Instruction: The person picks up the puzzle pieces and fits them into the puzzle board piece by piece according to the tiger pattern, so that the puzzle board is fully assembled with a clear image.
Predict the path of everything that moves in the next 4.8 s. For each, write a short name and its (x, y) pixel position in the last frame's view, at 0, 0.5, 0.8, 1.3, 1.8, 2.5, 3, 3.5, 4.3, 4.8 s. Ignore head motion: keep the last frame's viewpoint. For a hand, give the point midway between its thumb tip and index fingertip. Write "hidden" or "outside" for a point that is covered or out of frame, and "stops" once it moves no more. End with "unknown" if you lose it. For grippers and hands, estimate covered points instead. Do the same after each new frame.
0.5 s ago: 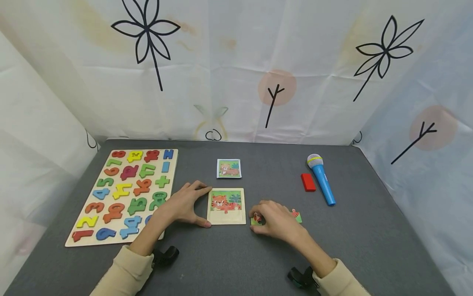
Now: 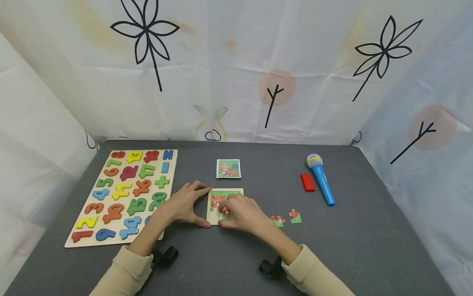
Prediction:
green and orange corner puzzle piece: (224, 213) (216, 213) (216, 214) stops
green and orange edge puzzle piece: (278, 221) (278, 221) (278, 221) (278, 221) (278, 221) (278, 221) (278, 221) (276, 223) (248, 216) (228, 215)
right hand: (218, 220) (209, 218) (213, 218) (213, 217) (220, 213) (259, 216) (271, 224) (270, 226) (242, 218) (221, 219)

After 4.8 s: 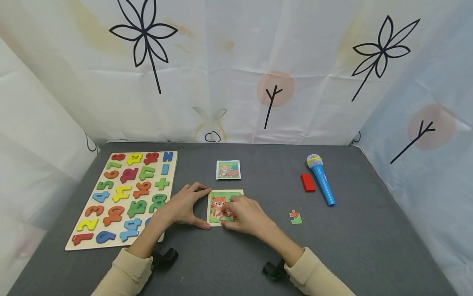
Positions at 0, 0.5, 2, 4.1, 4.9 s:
green and orange corner puzzle piece: (296, 218) (296, 218) hidden (279, 213) (239, 213)
right hand: (221, 220) (220, 220) (254, 215) (272, 218) (232, 219)

